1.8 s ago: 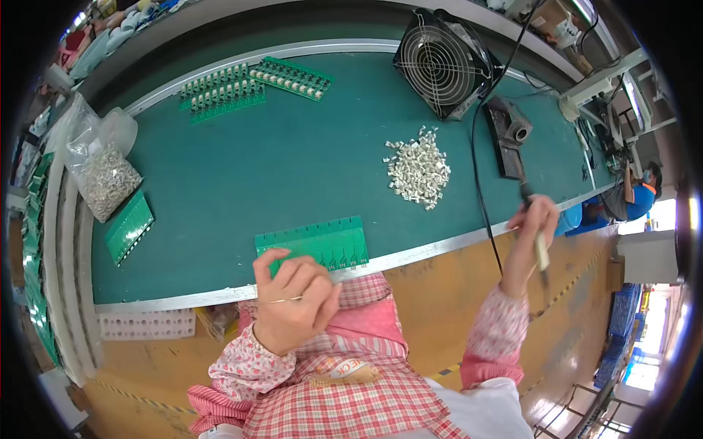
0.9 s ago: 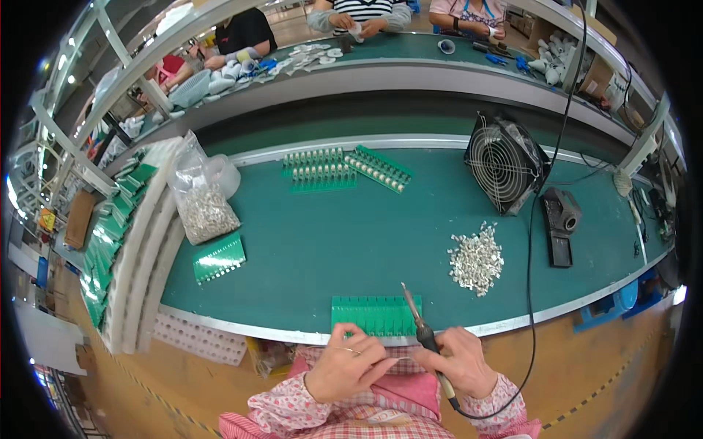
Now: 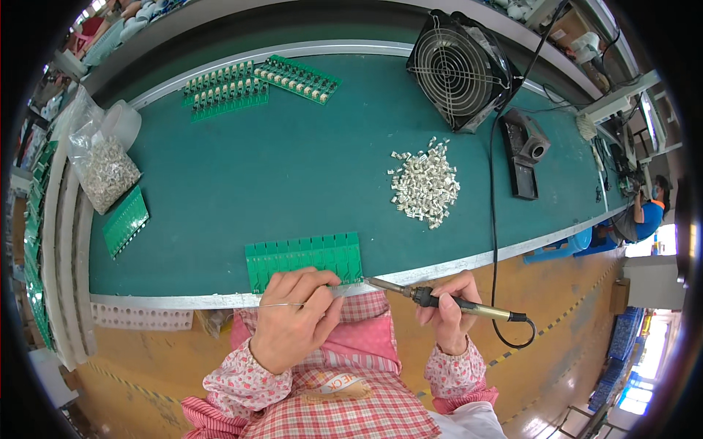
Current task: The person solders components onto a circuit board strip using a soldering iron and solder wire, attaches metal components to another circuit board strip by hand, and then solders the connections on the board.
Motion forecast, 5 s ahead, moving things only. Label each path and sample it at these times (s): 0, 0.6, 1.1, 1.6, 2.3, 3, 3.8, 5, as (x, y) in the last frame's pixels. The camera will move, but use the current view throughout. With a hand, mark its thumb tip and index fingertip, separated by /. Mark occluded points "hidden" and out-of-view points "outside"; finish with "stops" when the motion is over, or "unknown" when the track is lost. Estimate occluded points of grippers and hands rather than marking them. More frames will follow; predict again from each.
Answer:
soldering iron: (431, 297) (431, 293) (434, 296) (432, 301) (423, 303) (418, 306) (424, 304) (408, 310)
solder wire: (294, 305) (299, 311) (303, 310) (304, 306) (292, 300) (293, 300) (282, 294) (284, 293)
right hand: (441, 296)/(439, 292) (449, 281)/(443, 287) (447, 285)/(447, 290) (446, 294)/(448, 295) (428, 302)/(439, 294) (422, 305)/(433, 299) (435, 302)/(443, 295) (409, 313)/(420, 304)

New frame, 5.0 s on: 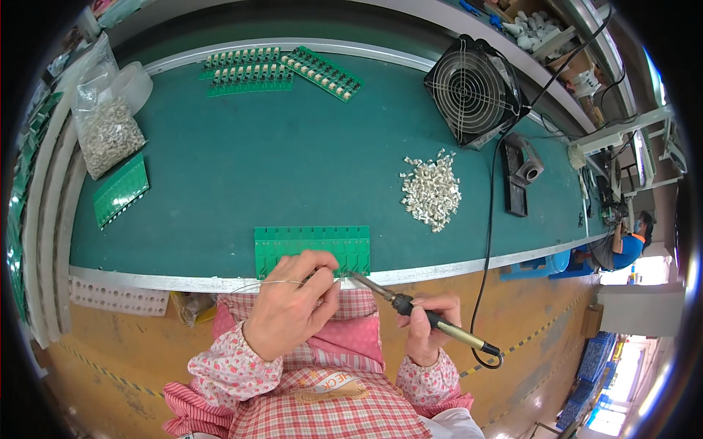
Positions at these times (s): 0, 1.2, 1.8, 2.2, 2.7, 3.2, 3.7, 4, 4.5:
soldering iron: (409, 307) (400, 305) (398, 310) (405, 305) (398, 310) (395, 305) stops
solder wire: (290, 282) (272, 291) (273, 291) (261, 287) (271, 286) (260, 282) (265, 285) (266, 290) (253, 289)
left hand: (330, 289)/(323, 289) (309, 295)/(298, 299) (311, 295)/(299, 297) (303, 293)/(291, 298) (311, 294)/(300, 295) (301, 292)/(288, 297) (305, 291)/(294, 296) (306, 295)/(295, 298) (292, 293)/(284, 295)
right hand: (410, 310)/(420, 303) (409, 308)/(413, 300) (406, 312)/(412, 305) (420, 305)/(420, 299) (409, 311)/(414, 306) (406, 308)/(410, 299) stops

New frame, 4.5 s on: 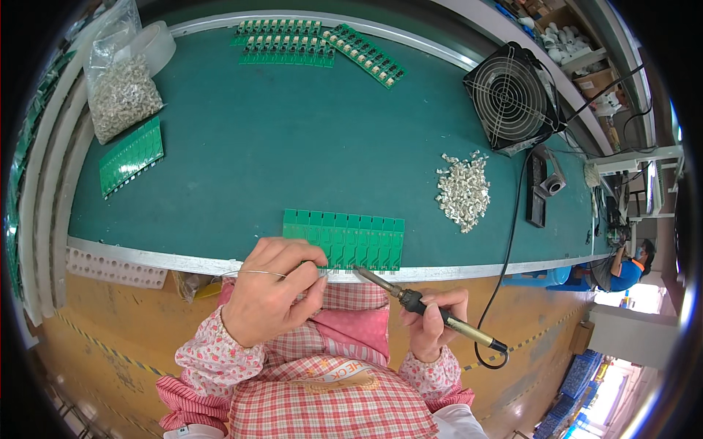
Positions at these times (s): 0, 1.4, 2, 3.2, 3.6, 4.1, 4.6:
soldering iron: (416, 303) (404, 303) (409, 303) (391, 306) (400, 301) (387, 300) (386, 299)
solder wire: (275, 274) (278, 273) (265, 267) (272, 273) (256, 269) (262, 269) (263, 266)
left hand: (316, 281)/(309, 283) (319, 283)/(311, 284) (308, 278)/(300, 280) (312, 282)/(305, 281) (297, 280)/(289, 280) (303, 281)/(293, 278) (302, 276)/(295, 276)
right hand: (429, 304)/(433, 298) (414, 306)/(419, 300) (416, 307)/(423, 301) (396, 308)/(405, 303) (413, 304)/(415, 295) (397, 302)/(401, 295) (395, 302)/(401, 294)

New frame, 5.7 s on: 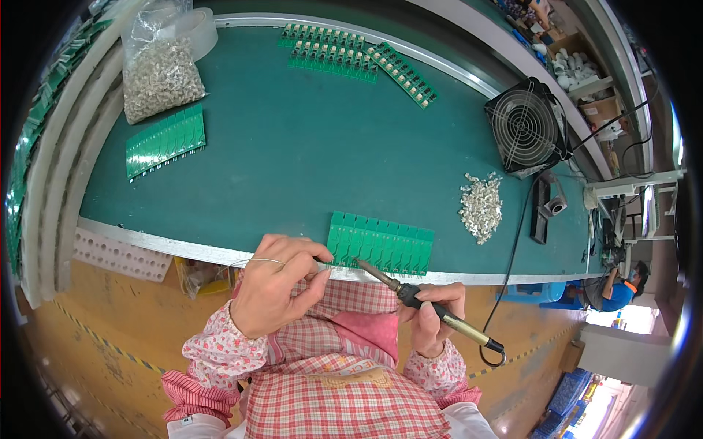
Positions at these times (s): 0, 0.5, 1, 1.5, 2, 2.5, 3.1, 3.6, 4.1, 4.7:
soldering iron: (414, 297) (406, 297) (406, 297) (399, 295) (395, 294) (395, 295) (519, 277) (567, 225) (561, 218) (561, 218)
solder wire: (272, 261) (279, 262) (282, 261) (271, 260) (275, 259) (275, 258) (288, 256) (325, 181) (207, 139) hidden
green circuit board strip: (380, 245) (380, 245) (380, 245) (380, 245) (380, 245) (380, 245) (380, 245) (383, 244) (283, 179) (167, 149)
left hand: (321, 274)/(309, 277) (322, 274)/(314, 276) (324, 272)/(316, 275) (317, 274)/(308, 277) (317, 270)/(309, 273) (317, 270)/(309, 273) (301, 257)/(293, 260) (359, 222)/(361, 207) (245, 166)/(248, 162) (270, 137)/(277, 137)
right hand: (419, 305)/(424, 295) (415, 303)/(418, 295) (415, 303)/(418, 295) (408, 302)/(414, 293) (402, 299)/(406, 292) (401, 300)/(405, 293) (525, 282)/(523, 279) (567, 223)/(565, 220) (539, 241)/(535, 231) (405, 106)/(430, 84)

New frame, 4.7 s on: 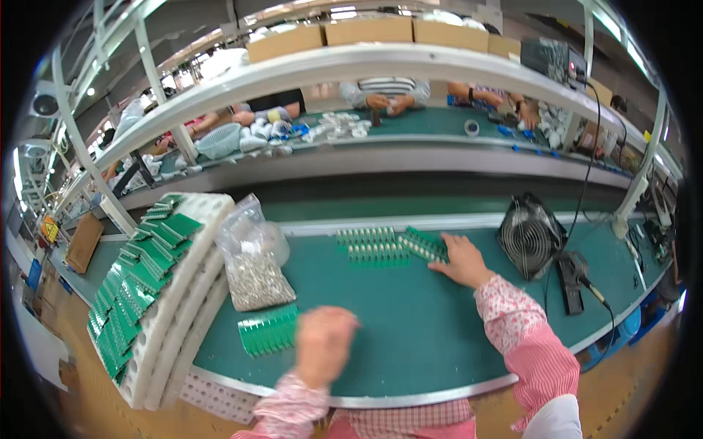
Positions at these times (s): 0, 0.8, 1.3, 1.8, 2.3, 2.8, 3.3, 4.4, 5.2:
green circuit board strip with white connectors: (425, 246) (414, 294) (432, 299) (396, 321) (405, 324) (407, 334) stops
small metal component: hidden hidden hidden hidden (444, 296) (423, 302) (426, 307) hidden hidden
left hand: (347, 326)/(351, 324) (406, 295)/(408, 293) (392, 303)/(412, 293) (406, 319)/(407, 302) (420, 317)/(419, 310) (420, 322)/(415, 312) (424, 326)/(416, 315) (418, 321)/(414, 312) (423, 326)/(417, 316)
right hand: (434, 266)/(446, 240) (411, 326)/(438, 298) (458, 315)/(453, 313) (492, 308)/(499, 298) (452, 298)/(451, 294) (429, 303)/(426, 304) (430, 308)/(427, 309) (427, 309)/(425, 311) (424, 313)/(426, 313)

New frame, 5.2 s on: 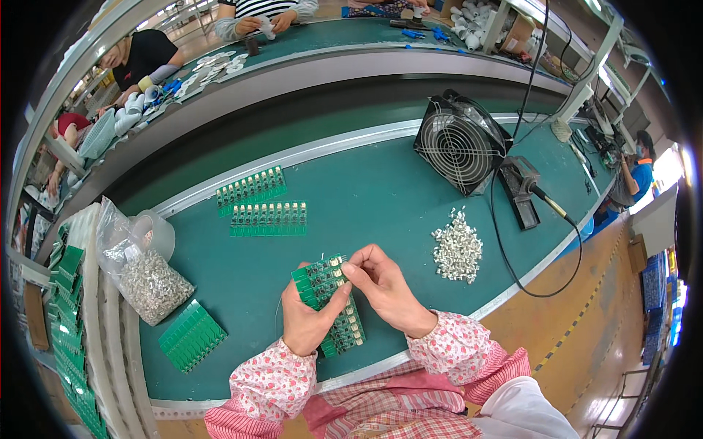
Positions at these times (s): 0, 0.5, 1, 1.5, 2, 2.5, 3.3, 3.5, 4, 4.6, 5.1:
green circuit board strip with white connectors: (330, 306) (326, 290) (324, 289) (326, 290) (329, 290) (327, 289) (329, 292) (332, 294) (326, 285) stops
small metal component: hidden hidden hidden hidden hidden (359, 261) (344, 263) (346, 262) hidden hidden hidden
small metal component: hidden hidden hidden hidden hidden hidden (413, 265) (413, 265) (405, 263) (372, 262) (342, 262)
left hand: (348, 287)/(337, 276) (337, 281)/(325, 265) (339, 278)/(329, 264) unknown
right hand: (345, 269)/(349, 267) (432, 243)/(440, 228) (381, 253)/(382, 244) (402, 250)/(395, 239) (398, 255)/(399, 248) (368, 262)/(361, 252) (349, 263)/(346, 264) (350, 265)/(351, 264) (418, 270)/(416, 263) (377, 262)/(378, 259) (348, 266)/(346, 267)

